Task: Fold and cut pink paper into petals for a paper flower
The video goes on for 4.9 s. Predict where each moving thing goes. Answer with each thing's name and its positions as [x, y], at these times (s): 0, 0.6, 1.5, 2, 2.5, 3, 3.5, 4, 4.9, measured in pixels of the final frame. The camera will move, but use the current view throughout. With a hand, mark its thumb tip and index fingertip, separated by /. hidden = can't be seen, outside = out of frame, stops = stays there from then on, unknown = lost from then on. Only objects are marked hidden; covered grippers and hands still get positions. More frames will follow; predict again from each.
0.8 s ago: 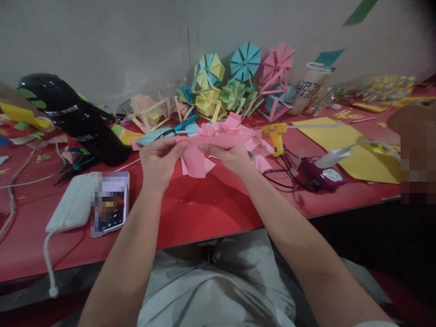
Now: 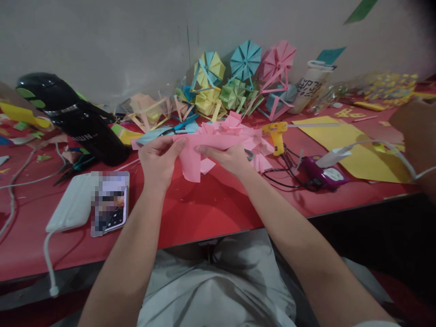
folded pink paper sheet: [192, 152] [192, 151] [196, 158] [197, 158] [198, 155] [201, 149] [208, 139] [209, 135] [205, 167]
left hand: [186, 138]/[181, 138] [185, 137]/[182, 137] [186, 135]/[184, 142] [186, 135]/[184, 141] [189, 137]/[189, 142] [196, 143]/[194, 150] [204, 149]/[199, 154] [196, 150]/[195, 157] [184, 151]/[185, 154]
right hand: [197, 149]/[199, 148] [196, 149]/[198, 149] [198, 146]/[200, 147] [200, 143]/[206, 146] [202, 141]/[210, 145] [208, 135]/[213, 139] [214, 128]/[219, 130] [220, 122]/[221, 125] [206, 148]/[203, 146]

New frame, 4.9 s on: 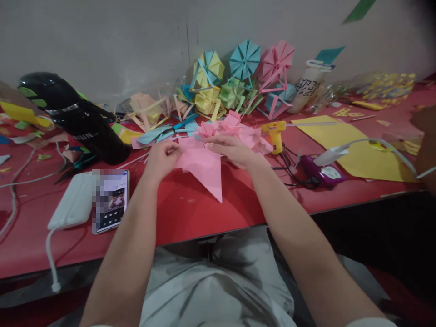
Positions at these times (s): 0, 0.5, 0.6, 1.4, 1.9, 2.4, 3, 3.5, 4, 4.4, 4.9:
folded pink paper sheet: [204, 165] [213, 180] [210, 179] [201, 164] [203, 170] [212, 161] [202, 147] [194, 155] [197, 174] [201, 176] [201, 176]
left hand: [183, 150]/[184, 153] [197, 160]/[201, 162] [194, 158]/[197, 160] [176, 148]/[179, 149] [189, 154]/[191, 157] [176, 154]/[177, 155] [187, 148]/[186, 143] [189, 160]/[201, 141] [185, 166]/[190, 163] [191, 167]/[199, 160] [192, 167]/[199, 155]
right hand: [205, 147]/[202, 145] [203, 162]/[203, 165] [203, 161]/[204, 164] [203, 150]/[202, 151] [199, 154]/[195, 158] [211, 144]/[205, 145] [214, 134]/[213, 132] [196, 151]/[201, 139] [209, 157]/[216, 156] [207, 157]/[207, 143] [211, 157]/[207, 148]

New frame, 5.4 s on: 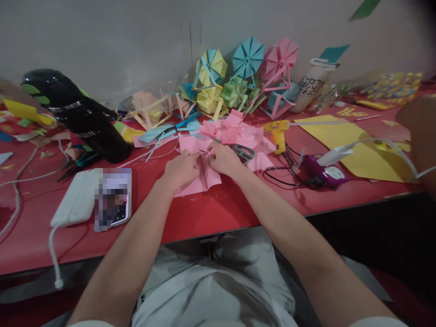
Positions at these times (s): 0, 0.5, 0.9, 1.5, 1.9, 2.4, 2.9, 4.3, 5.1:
folded pink paper sheet: [202, 175] [203, 175] [202, 175] [202, 175] [203, 176] [203, 175] [202, 175] [189, 174] [179, 150]
green-handled scissors: [240, 150] [240, 150] [240, 150] [240, 150] [240, 150] [240, 150] [240, 150] [225, 142] [233, 149]
left hand: [196, 165]/[200, 155] [195, 164]/[201, 153] [197, 162]/[201, 154] [199, 162]/[202, 155] [200, 167]/[200, 156] [202, 173]/[200, 158] [204, 178]/[198, 155] [189, 176]/[181, 169] [169, 144]/[170, 148]
right hand: [212, 155]/[207, 151] [213, 155]/[210, 149] [211, 157]/[211, 151] [211, 166]/[210, 154] [215, 172]/[209, 159] [213, 179]/[218, 167] [217, 186]/[217, 173] [223, 146]/[222, 148] [239, 156]/[237, 160]

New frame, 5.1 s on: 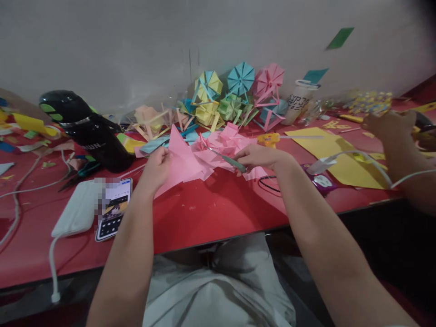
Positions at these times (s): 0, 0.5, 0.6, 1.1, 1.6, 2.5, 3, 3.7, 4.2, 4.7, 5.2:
folded pink paper sheet: [180, 161] [173, 144] [173, 143] [173, 143] [173, 143] [174, 143] [173, 143] [179, 145] [179, 145] [180, 145] [183, 146]
green-handled scissors: [230, 161] [225, 163] [224, 164] [224, 168] stops
left hand: [170, 155]/[172, 159] [165, 140]/[166, 142] [165, 139]/[164, 140] [165, 137]/[165, 141] [166, 137]/[165, 142] [166, 138]/[166, 142] [165, 138]/[163, 142] [172, 141]/[169, 145] [172, 141]/[169, 145] [172, 141]/[170, 145] [175, 142]/[173, 146]
right hand: [235, 166]/[234, 170] [221, 169]/[231, 175] [220, 171]/[231, 178] [219, 173]/[231, 181] [218, 174]/[230, 181] [217, 176]/[228, 181] [216, 175]/[228, 179] stops

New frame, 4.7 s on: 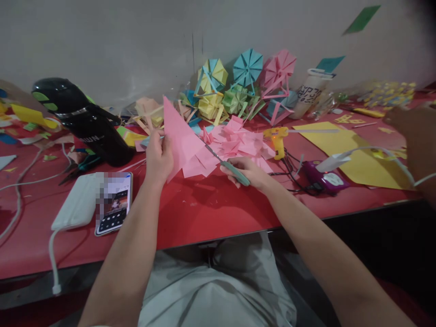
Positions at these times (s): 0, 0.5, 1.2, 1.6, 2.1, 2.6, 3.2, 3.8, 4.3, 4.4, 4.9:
folded pink paper sheet: [181, 138] [184, 140] [187, 142] [186, 142] [189, 144] [191, 144] [193, 146] [194, 146] [195, 147] [197, 148] [198, 149]
left hand: [172, 134]/[170, 139] [175, 135]/[173, 140] [178, 136]/[176, 141] [177, 135]/[176, 139] [181, 137]/[179, 141] [182, 137]/[180, 142] [184, 138]/[184, 142] [185, 140]/[185, 143] [187, 140]/[187, 143] [188, 141]/[188, 143] [189, 144]/[191, 145]

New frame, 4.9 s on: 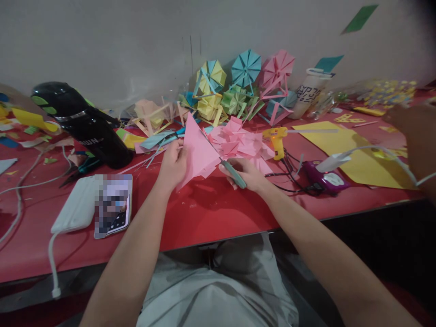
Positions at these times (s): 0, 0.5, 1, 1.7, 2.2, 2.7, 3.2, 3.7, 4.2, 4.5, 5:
folded pink paper sheet: [198, 151] [197, 152] [200, 153] [200, 153] [202, 154] [204, 155] stops
left hand: [188, 145]/[190, 147] [189, 145]/[190, 147] [192, 147]/[193, 149] [193, 148]/[195, 151] [195, 148]/[197, 150] [198, 150]/[200, 151] [198, 150]/[201, 152] stops

